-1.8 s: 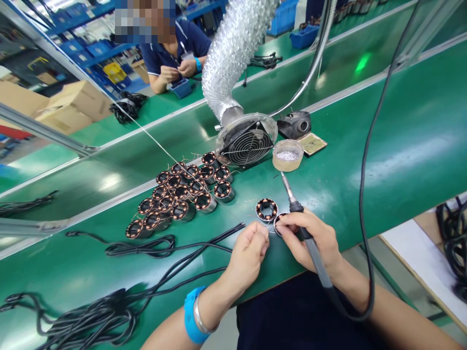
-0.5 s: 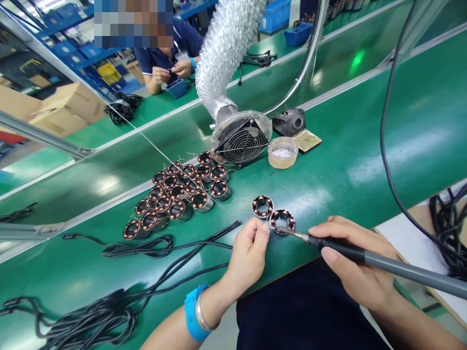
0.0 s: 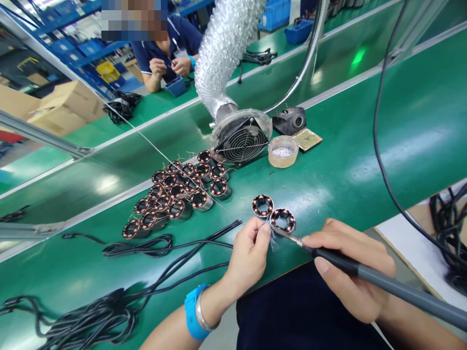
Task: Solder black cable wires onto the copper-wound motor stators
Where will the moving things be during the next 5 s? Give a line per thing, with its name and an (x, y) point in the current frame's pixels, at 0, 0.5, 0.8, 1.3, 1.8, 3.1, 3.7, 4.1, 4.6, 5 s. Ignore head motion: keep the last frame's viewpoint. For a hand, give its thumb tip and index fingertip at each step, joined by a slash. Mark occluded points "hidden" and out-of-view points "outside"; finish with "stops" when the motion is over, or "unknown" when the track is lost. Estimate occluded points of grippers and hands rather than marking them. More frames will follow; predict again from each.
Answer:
grey soldering iron: (361, 271) (374, 271) (365, 234) (321, 202) (300, 231) (290, 223) (288, 226) (295, 229) (279, 197) (286, 187)
copper-wound motor stator: (282, 222) (282, 222) (282, 222) (282, 222) (284, 222) (279, 225) (279, 226) (285, 229) stops
thin silver solder wire: (166, 157) (165, 156) (165, 156) (161, 152) (162, 151) (156, 149) (156, 151) (152, 153) (152, 141) (157, 133)
left hand: (267, 223)/(265, 240) (267, 223)/(264, 240) (267, 223)/(264, 241) (267, 223)/(264, 242) (270, 226)/(265, 235) (260, 230)/(262, 241) (261, 238)/(266, 239) (251, 242)/(258, 230) (247, 202)/(247, 210) (255, 196)/(257, 201)
right hand: (321, 253)/(305, 246) (331, 251)/(315, 241) (325, 226)/(318, 211) (299, 193)/(293, 185) (279, 226)/(272, 220) (272, 229)/(258, 215) (272, 225)/(258, 217) (276, 225)/(268, 217) (270, 211)/(255, 197) (276, 205)/(264, 188)

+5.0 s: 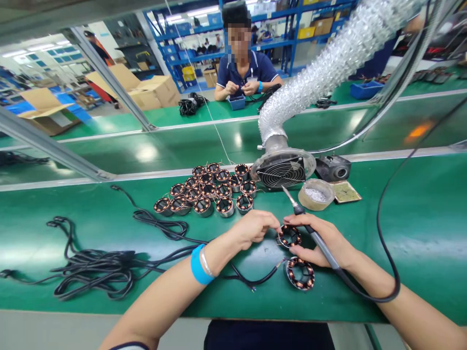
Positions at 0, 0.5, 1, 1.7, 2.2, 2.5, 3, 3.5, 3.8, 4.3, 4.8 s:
grey soldering iron: (312, 231) (314, 236) (316, 238) (313, 236) (311, 234) (323, 232) (308, 236) (309, 227) (306, 227) (298, 234) (294, 231)
bundled black cable: hidden hidden hidden (88, 268) (1, 279) (138, 243) (142, 240) (140, 234) stops
thin silver solder wire: (221, 142) (227, 148) (225, 150) (197, 145) (219, 145) (236, 145) (230, 133) (224, 138) (223, 141) (226, 141) (229, 139)
left hand: (278, 226)/(278, 231) (278, 237)/(274, 245) (284, 246)/(281, 252) (211, 282)/(213, 290) unknown

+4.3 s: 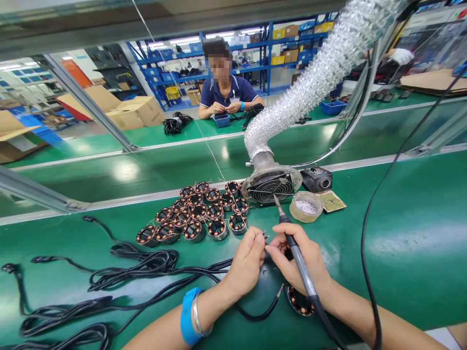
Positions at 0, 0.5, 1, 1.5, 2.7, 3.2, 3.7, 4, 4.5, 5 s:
grey soldering iron: (296, 253) (292, 250) (296, 250) (290, 254) (335, 263) (336, 275) (334, 273) (336, 272) (335, 268) (297, 255)
bundled black cable: (123, 276) (124, 276) (125, 276) (131, 273) (143, 267) stops
left hand: (264, 233)/(261, 245) (273, 251)/(273, 258) (271, 247)/(264, 257) (269, 241)/(260, 247) (267, 242)/(262, 249) (266, 243)/(262, 250) (267, 243)/(262, 249) (267, 243)/(262, 250) (267, 243)/(263, 249) (270, 242)/(265, 254)
right hand: (272, 246)/(273, 230) (275, 242)/(266, 236) (280, 246)/(271, 234) (277, 241)/(267, 240) (306, 256)/(297, 248) (308, 266)/(296, 253) (306, 267)/(294, 254) (309, 264)/(298, 252) (310, 257)/(300, 244) (276, 243)/(267, 240)

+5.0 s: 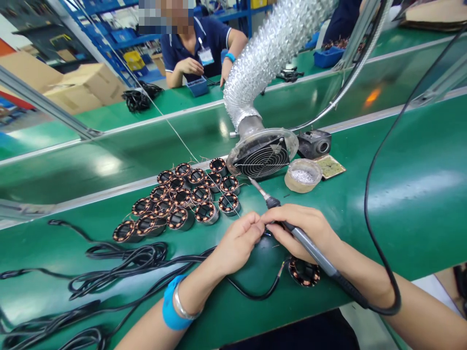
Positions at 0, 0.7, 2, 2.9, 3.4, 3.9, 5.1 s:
grey soldering iron: (298, 234) (301, 236) (362, 234) (371, 259) (371, 252) (307, 247) (303, 244)
bundled black cable: (106, 280) (108, 281) hidden hidden (123, 277) (116, 282) (117, 283)
right hand: (272, 222)/(261, 222) (277, 229)/(269, 223) (325, 231)/(314, 225) (334, 253)/(318, 243) (332, 240)/(323, 220) (282, 234)/(272, 236) (283, 239)/(275, 229)

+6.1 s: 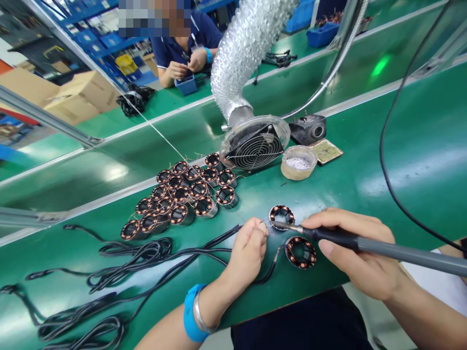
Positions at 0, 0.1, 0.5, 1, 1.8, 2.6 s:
grey soldering iron: (358, 243) (355, 244) (354, 257) (366, 257) (305, 229) (303, 223)
thin silver solder wire: (175, 149) (175, 149) (175, 151) (176, 150) (173, 150) (161, 149)
left hand: (269, 222)/(262, 235) (270, 221)/(263, 236) (271, 219)/(265, 236) (270, 219)/(266, 236) (268, 219)/(264, 233) (266, 215)/(260, 223)
right hand: (321, 237)/(307, 231) (319, 239)/(305, 232) (316, 246)/(300, 242) (327, 243)/(311, 234) (282, 223)/(274, 219) (280, 218)/(273, 212)

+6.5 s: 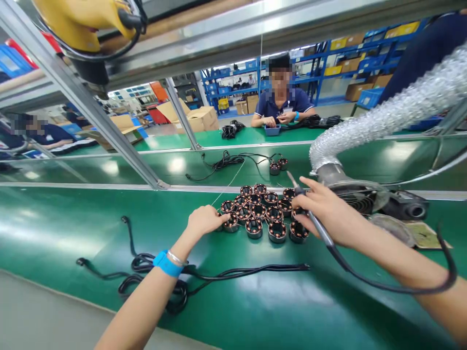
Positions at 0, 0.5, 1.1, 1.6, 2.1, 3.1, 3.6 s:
grey soldering iron: (315, 220) outside outside (404, 320) (397, 335) stops
copper-wound motor stator: (221, 218) (213, 224) (342, 286) (337, 304) (355, 302) (363, 306) (362, 306)
copper-wound motor stator: (231, 223) (225, 237) (355, 267) (344, 251) stops
thin silver solder wire: (232, 181) (235, 182) (343, 203) (312, 172) (283, 171) (292, 171) (267, 174)
left hand: (230, 216)/(217, 225) (222, 229)/(215, 232) (344, 273)/(341, 264) (345, 291)/(346, 289) (330, 291)/(316, 295) (358, 277)/(342, 292) (338, 316)/(330, 324)
right hand: (299, 212)/(295, 210) (434, 313)/(436, 306) (415, 318)/(416, 307) (377, 304)/(370, 285) (360, 320)/(359, 295) (364, 320)/(366, 297) (363, 319)/(364, 299)

